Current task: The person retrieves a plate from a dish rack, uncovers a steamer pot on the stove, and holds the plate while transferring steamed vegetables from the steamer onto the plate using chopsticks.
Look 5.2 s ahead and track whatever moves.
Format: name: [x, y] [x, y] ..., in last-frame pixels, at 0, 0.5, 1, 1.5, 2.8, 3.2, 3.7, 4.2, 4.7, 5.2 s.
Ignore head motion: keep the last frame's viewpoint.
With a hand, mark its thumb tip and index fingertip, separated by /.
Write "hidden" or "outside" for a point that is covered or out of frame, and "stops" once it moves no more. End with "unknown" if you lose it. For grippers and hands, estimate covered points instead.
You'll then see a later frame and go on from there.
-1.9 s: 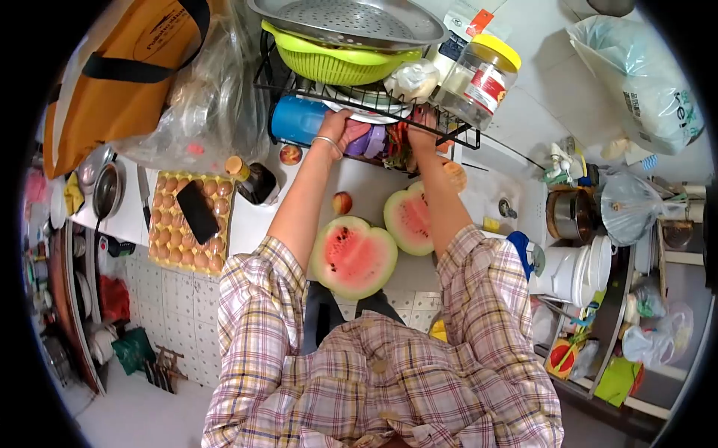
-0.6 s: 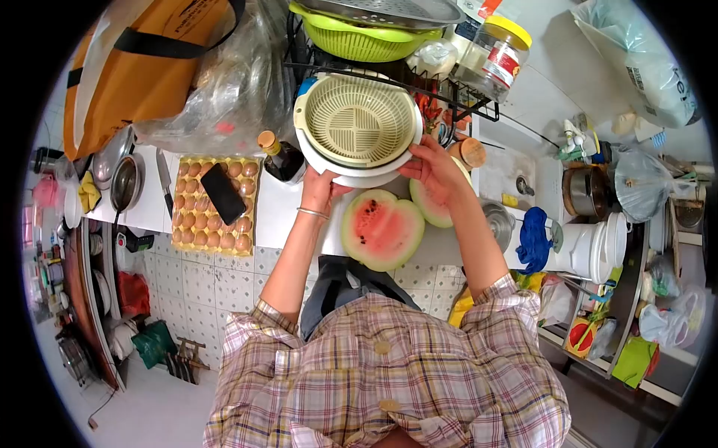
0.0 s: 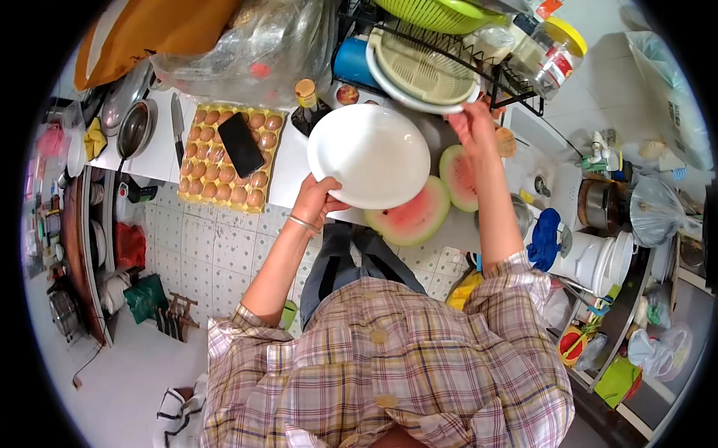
white plate: [369, 156] [396, 168] [599, 206] [209, 210] [68, 235] [63, 239] stops
beige colander stacked on a dish: [423, 69] [429, 45] [429, 45] [429, 45] hidden hidden hidden hidden hidden hidden
steel steamer lid with upper tier: hidden hidden hidden hidden [55, 319] [57, 317] [45, 315] [70, 285] [72, 277] [72, 277]
left hand: [337, 183]/[340, 170] [359, 195]/[362, 178] [425, 258]/[425, 235] [241, 257]/[242, 245] [70, 323]/[70, 323] [69, 342]/[71, 341] [52, 344]/[54, 340] [79, 313]/[82, 312] [84, 307]/[87, 307] [80, 303]/[84, 309]
right hand: [464, 102]/[461, 98] [442, 167]/[455, 149] [573, 210]/[565, 192] [226, 208]/[233, 161] [68, 234]/[68, 222] [47, 294]/[48, 290] unknown

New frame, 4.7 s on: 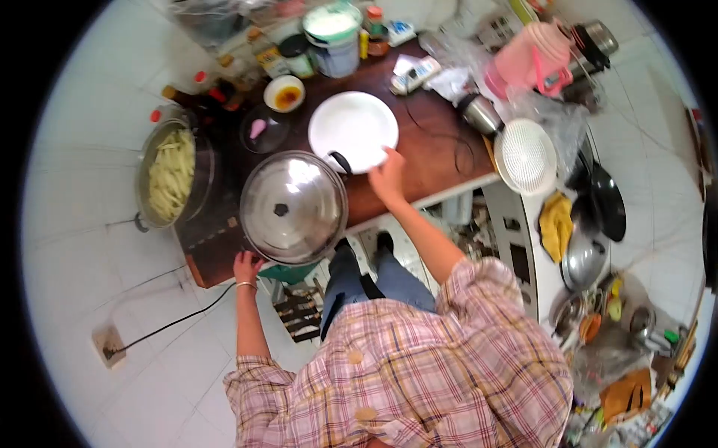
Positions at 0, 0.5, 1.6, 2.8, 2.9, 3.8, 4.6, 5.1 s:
white plate: [353, 132] [353, 132] [353, 132] [304, 120] [268, 152] [211, 263] stops
pair of black chopsticks: hidden hidden [386, 217] [428, 125] [378, 97] [165, 168] [131, 201] [167, 146]
left hand: [249, 250]/[249, 248] [251, 241]/[235, 240] [297, 121]/[291, 115] [280, 140]/[276, 120] [242, 183]/[235, 159] [198, 299]/[199, 282] [207, 296]/[207, 281] [204, 300]/[208, 282]
right hand: [375, 166]/[386, 148] [281, 33]/[275, 20] [412, 148]/[406, 139] [450, 124]/[436, 120] [378, 79]/[363, 81] [157, 162]/[161, 166] [127, 213]/[135, 213] [158, 147]/[163, 150]

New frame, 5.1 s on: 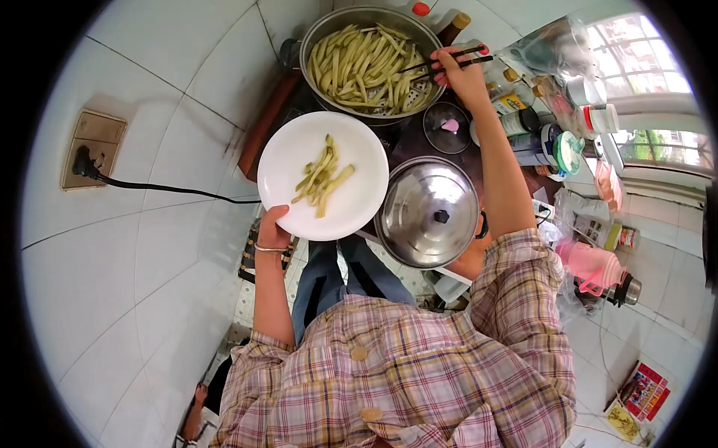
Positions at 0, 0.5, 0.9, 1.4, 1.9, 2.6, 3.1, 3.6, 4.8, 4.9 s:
white plate: [323, 176] [339, 177] [338, 176] [333, 177] [338, 176] [337, 180] [331, 179] [336, 182] stops
pair of black chopsticks: [447, 64] [451, 74] [419, 154] [443, 61] [454, 67] [456, 74] [416, 70] [394, 69] [406, 86] [411, 85]
left hand: [285, 208]/[293, 188] [297, 206]/[305, 188] [297, 206]/[303, 191] [294, 207]/[298, 187] [298, 206]/[303, 187] [295, 211]/[301, 191] [291, 213]/[297, 191] [292, 210]/[301, 192] [299, 204]/[308, 188] [298, 201]/[306, 189]
right hand: [443, 53]/[434, 57] [464, 62]/[452, 61] [408, 141]/[395, 150] [434, 52]/[426, 53] [462, 56]/[450, 57] [457, 66]/[446, 72] [422, 55]/[409, 61] [387, 61]/[379, 68] [401, 74]/[394, 79] [419, 71]/[407, 75]

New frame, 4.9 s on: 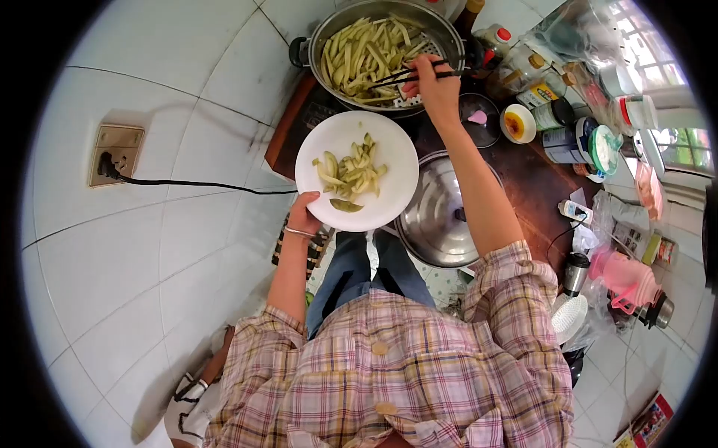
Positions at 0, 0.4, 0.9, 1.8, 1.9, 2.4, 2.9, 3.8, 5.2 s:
white plate: [357, 171] [353, 170] [332, 166] [326, 161] [327, 160] [321, 156] [313, 154] stops
pair of black chopsticks: [417, 74] [386, 139] [394, 75] [436, 58] [436, 54] [423, 49] [399, 78] [417, 77] [337, 100]
left hand: [313, 193]/[324, 181] [309, 189]/[320, 177] [288, 184]/[303, 168] [281, 173]/[297, 162] [280, 173]/[296, 162] [275, 172]/[291, 160] [269, 162]/[286, 151] stops
right hand: [423, 59]/[413, 63] [371, 125]/[368, 135] [391, 61]/[385, 67] [448, 42]/[435, 46] [440, 40]/[430, 44] [429, 36]/[420, 42] [404, 60]/[391, 67] [419, 59]/[412, 68] [329, 84]/[325, 94]

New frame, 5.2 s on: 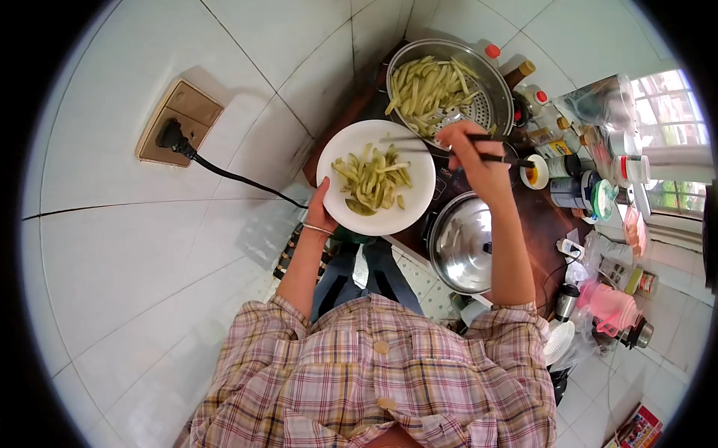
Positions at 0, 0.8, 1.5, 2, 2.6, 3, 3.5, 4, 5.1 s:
pair of black chopsticks: [458, 148] [518, 115] [489, 104] [473, 94] [475, 108] [438, 168] [524, 173] [515, 130] [497, 155]
right hand: [456, 132]/[446, 138] [521, 102]/[509, 102] [499, 102]/[491, 98] [484, 91]/[475, 89] [502, 109]/[489, 106] [420, 158]/[411, 164] [509, 154]/[495, 157] [513, 116]/[508, 122] [515, 143]/[498, 148]

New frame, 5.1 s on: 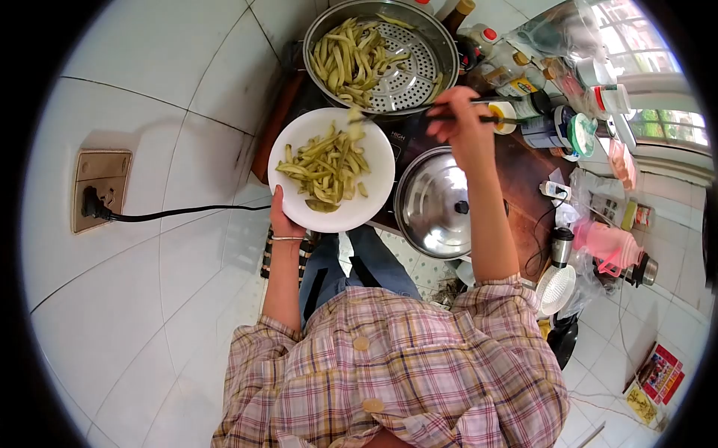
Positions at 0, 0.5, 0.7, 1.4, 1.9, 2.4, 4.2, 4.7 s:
pair of black chopsticks: [438, 112] [458, 58] [473, 67] [475, 75] [453, 60] [439, 77] [414, 72] [407, 75]
right hand: [456, 93]/[438, 102] [446, 52]/[450, 53] [464, 57]/[463, 61] [471, 59]/[463, 70] [454, 43]/[444, 54] [451, 60]/[440, 68] [423, 59]/[412, 58] [412, 61]/[399, 62]

